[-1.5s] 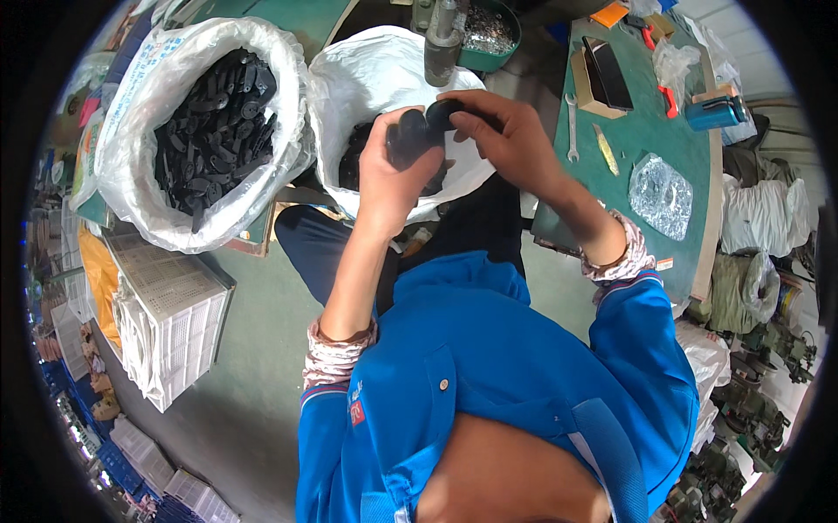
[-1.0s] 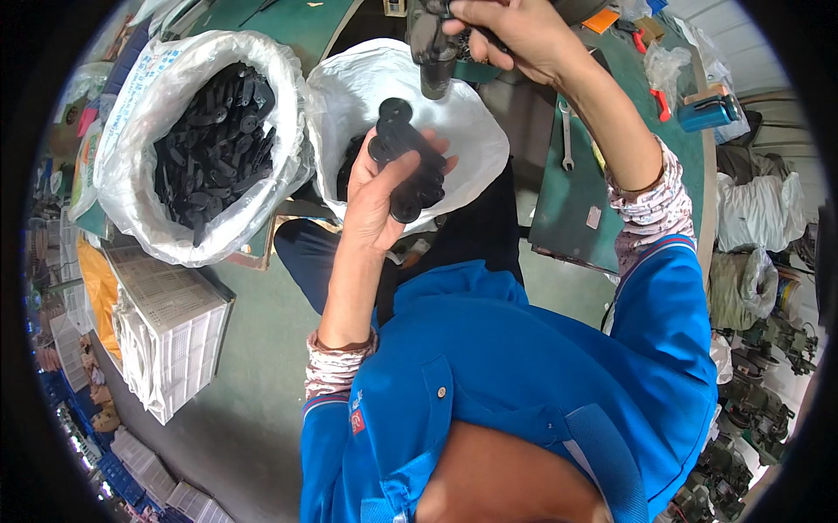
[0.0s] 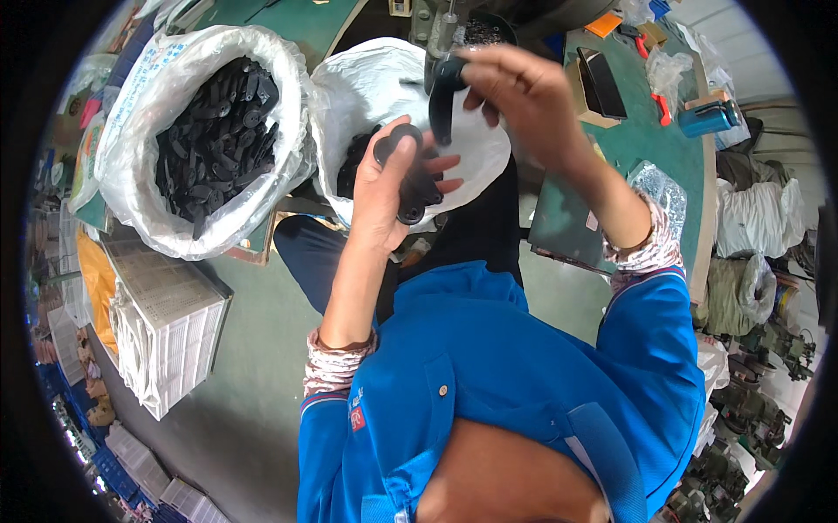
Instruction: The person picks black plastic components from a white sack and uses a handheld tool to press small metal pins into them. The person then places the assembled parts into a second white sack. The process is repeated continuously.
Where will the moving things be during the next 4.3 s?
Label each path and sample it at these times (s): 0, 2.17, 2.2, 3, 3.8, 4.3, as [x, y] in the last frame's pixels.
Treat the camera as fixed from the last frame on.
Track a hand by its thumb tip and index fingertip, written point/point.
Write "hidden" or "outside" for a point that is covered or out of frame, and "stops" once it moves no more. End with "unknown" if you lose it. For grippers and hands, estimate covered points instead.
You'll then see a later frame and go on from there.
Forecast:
bunch of black plastic parts: [411, 177] [421, 204] [421, 202] hidden hidden hidden
black plastic hinged part: hidden [444, 16] [444, 23] outside hidden hidden
black plastic strip: hidden hidden hidden [449, 165] [432, 198] [432, 196]
left hand: [415, 145]/[417, 125] [412, 140]/[426, 132] [404, 138]/[422, 131] [264, 166]/[245, 123] [266, 164]/[259, 114] [238, 130]/[220, 113]
right hand: [472, 77]/[454, 59] outside outside [454, 199]/[457, 188] [442, 227]/[444, 216] [441, 226]/[445, 211]

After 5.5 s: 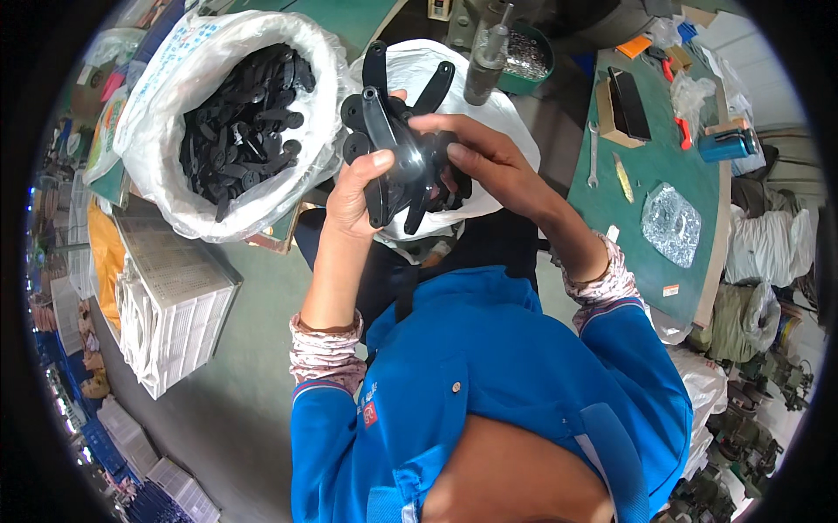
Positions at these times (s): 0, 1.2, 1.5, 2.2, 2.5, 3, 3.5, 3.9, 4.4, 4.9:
bunch of black plastic parts: [390, 141] [405, 132] [400, 132] [406, 140] [418, 141] [407, 139] [414, 141] [439, 157] [409, 156] [426, 161]
black plastic hinged part: [439, 146] [514, 36] [496, 30] hidden hidden hidden hidden hidden hidden hidden
black plastic hinged part: hidden hidden hidden [521, 128] [467, 158] [518, 60] [484, 27] hidden hidden hidden
left hand: [386, 154]/[399, 101] [415, 137]/[400, 95] [415, 130]/[392, 91] [391, 119]/[396, 94] [391, 125]/[423, 97] [407, 128]/[414, 99] [429, 139]/[428, 118] [463, 186]/[461, 171] [429, 163]/[428, 129] [438, 155]/[446, 117]
right hand: [450, 151]/[417, 129] [529, 17]/outside [505, 6]/[492, 5] [518, 125]/[511, 109] [482, 168]/[455, 151] [542, 56]/[528, 39] [506, 3]/[495, 16] [472, 151]/[465, 129] [488, 152]/[479, 147] [486, 151]/[471, 130]

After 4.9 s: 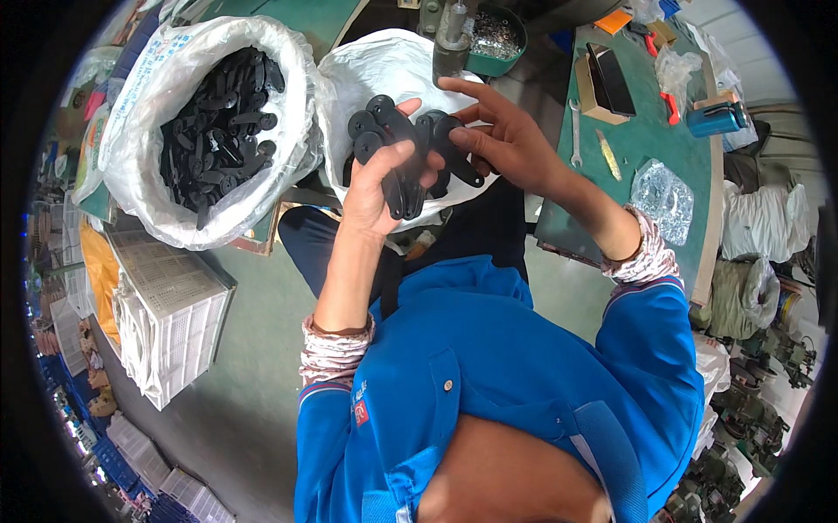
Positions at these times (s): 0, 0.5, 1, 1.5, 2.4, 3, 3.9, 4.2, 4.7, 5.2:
bunch of black plastic parts: [395, 152] [381, 144] [412, 139] [430, 200] [402, 138] [391, 142] [435, 141] [449, 154] [443, 148] hidden
black plastic hinged part: [450, 141] [489, 56] [477, 24] [424, 13] hidden hidden hidden hidden hidden hidden
black plastic hinged part: hidden hidden hidden [444, 133] [449, 16] hidden hidden hidden hidden hidden
black plastic hinged part: hidden hidden hidden hidden hidden [459, 153] [446, 17] hidden hidden hidden
black plastic hinged part: hidden hidden hidden hidden hidden hidden hidden [451, 115] [449, 127] [466, 18]
left hand: [406, 144]/[414, 106] [400, 142]/[399, 106] [439, 150]/[443, 143] [428, 183]/[464, 190] [387, 130]/[408, 94] [376, 124]/[395, 105] [438, 161]/[431, 109] [445, 151]/[436, 119] [465, 157]/[451, 129] [474, 153]/[462, 115]
right hand: [455, 136]/[440, 116] [496, 44]/[487, 32] [468, 46]/[462, 38] [455, 129]/[412, 123] outside [484, 143]/[464, 126] outside/[461, 1] [452, 119]/[448, 118] [461, 126]/[446, 108] outside

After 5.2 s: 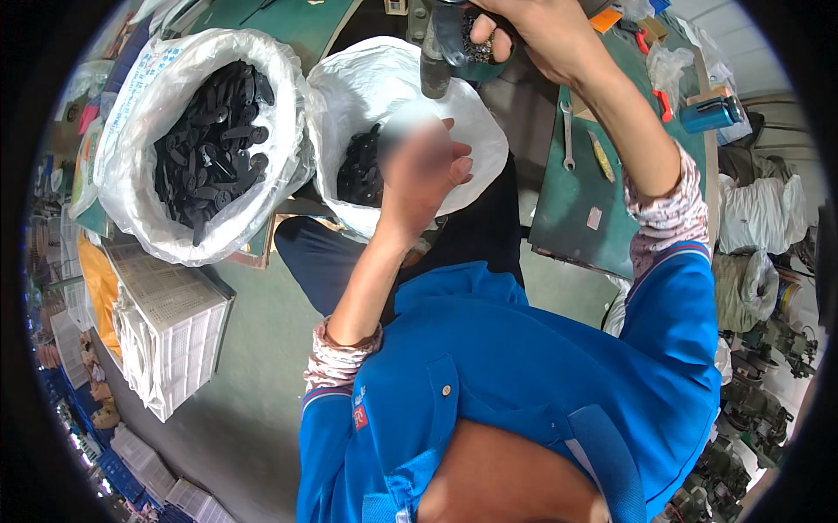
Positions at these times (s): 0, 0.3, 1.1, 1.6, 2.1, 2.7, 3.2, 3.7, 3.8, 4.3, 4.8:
bunch of black plastic parts: hidden hidden hidden hidden hidden [231, 141] [201, 166] [238, 167] [256, 157] [300, 142] [360, 139]
black plastic hinged part: [453, 26] [462, 40] hidden hidden hidden hidden hidden hidden hidden hidden hidden
black plastic hinged part: hidden hidden hidden hidden hidden hidden hidden hidden hidden [391, 186] [413, 141]
left hand: [465, 163]/[452, 124] [443, 161]/[436, 131] [227, 153]/[171, 180] [234, 164]/[180, 167] [247, 172]/[226, 143] [239, 154]/[217, 114] [176, 155]/[185, 148] [200, 166]/[219, 132] [216, 159]/[240, 121] [262, 142]/[283, 112] [309, 130]/[348, 103]
right hand: outside [487, 26]/[469, 19] [421, 172]/[411, 139] [420, 211]/[411, 200] [419, 219]/[411, 210] [440, 222]/[433, 211] [436, 222]/[427, 210] [369, 201]/[360, 186] [336, 200]/[334, 171] [409, 200]/[404, 180] [420, 143]/[410, 126]

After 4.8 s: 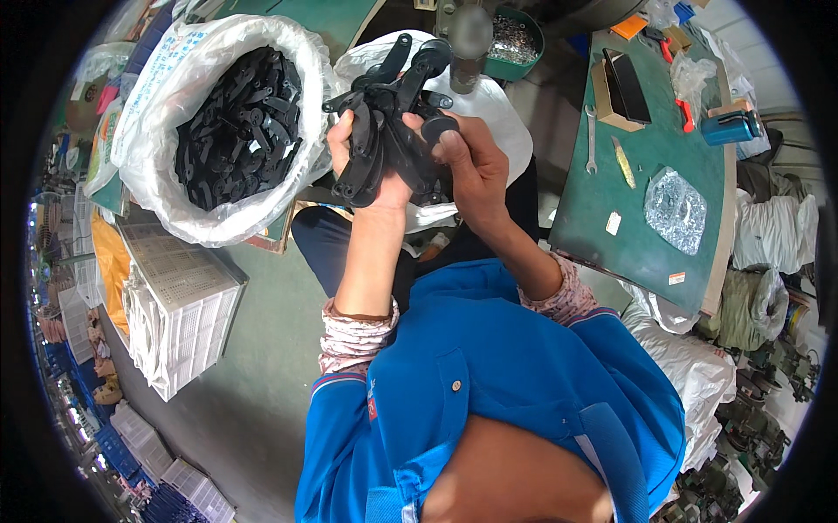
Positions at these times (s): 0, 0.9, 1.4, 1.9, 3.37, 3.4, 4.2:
bunch of black plastic parts: [386, 128] [374, 137] [382, 161] [385, 172] [420, 216] [417, 216] [401, 208]
black plastic hinged part: [439, 133] [451, 9] hidden hidden hidden hidden hidden
black plastic hinged part: hidden hidden [443, 82] [409, 104] hidden hidden hidden
left hand: [335, 116]/[376, 92] [326, 134]/[364, 94] [337, 152]/[378, 119] [349, 160]/[383, 116] [425, 186]/[448, 130] [423, 186]/[448, 131] [376, 170]/[454, 165]
right hand: [446, 135]/[436, 118] outside [460, 93]/[446, 86] [450, 119]/[435, 93] [474, 159]/[442, 117] [475, 159]/[441, 118] [504, 158]/[462, 155]

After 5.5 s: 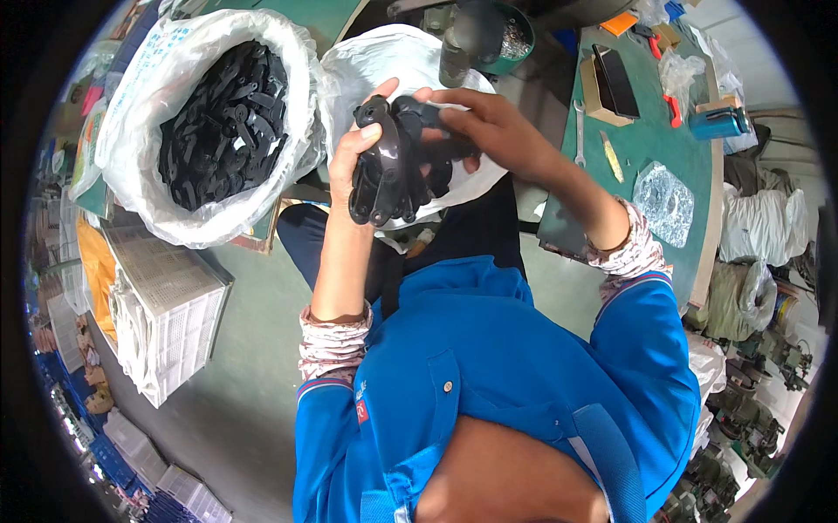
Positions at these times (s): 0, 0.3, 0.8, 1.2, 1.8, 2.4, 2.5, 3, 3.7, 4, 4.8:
bunch of black plastic parts: [393, 163] [398, 161] [412, 163] [391, 157] [383, 141] [392, 129] [393, 127] [413, 111] [370, 122] [367, 122] [389, 124]
black plastic hinged part: hidden [433, 119] [454, 123] [483, 45] [492, 16] hidden hidden hidden hidden hidden hidden
black plastic strip with round end: hidden hidden hidden hidden hidden hidden hidden hidden [409, 107] [445, 90] [446, 146]
left hand: [370, 128]/[400, 88] [387, 132]/[402, 97] [402, 132]/[420, 102] [374, 126]/[389, 96] [362, 109]/[392, 84] [374, 107]/[341, 99] [385, 108]/[340, 98] [431, 122]/[358, 92] [400, 127]/[399, 101] [399, 127]/[399, 110] [426, 144]/[415, 111]
right hand: [445, 116]/[429, 108] [461, 118]/[444, 111] [476, 123]/[461, 108] [523, 28]/[501, 12] [511, 48]/[468, 54] [435, 131]/[438, 107] [426, 125]/[437, 94] [459, 89]/[437, 93] [429, 135]/[433, 126] [459, 124]/[460, 116] [462, 139]/[455, 121]

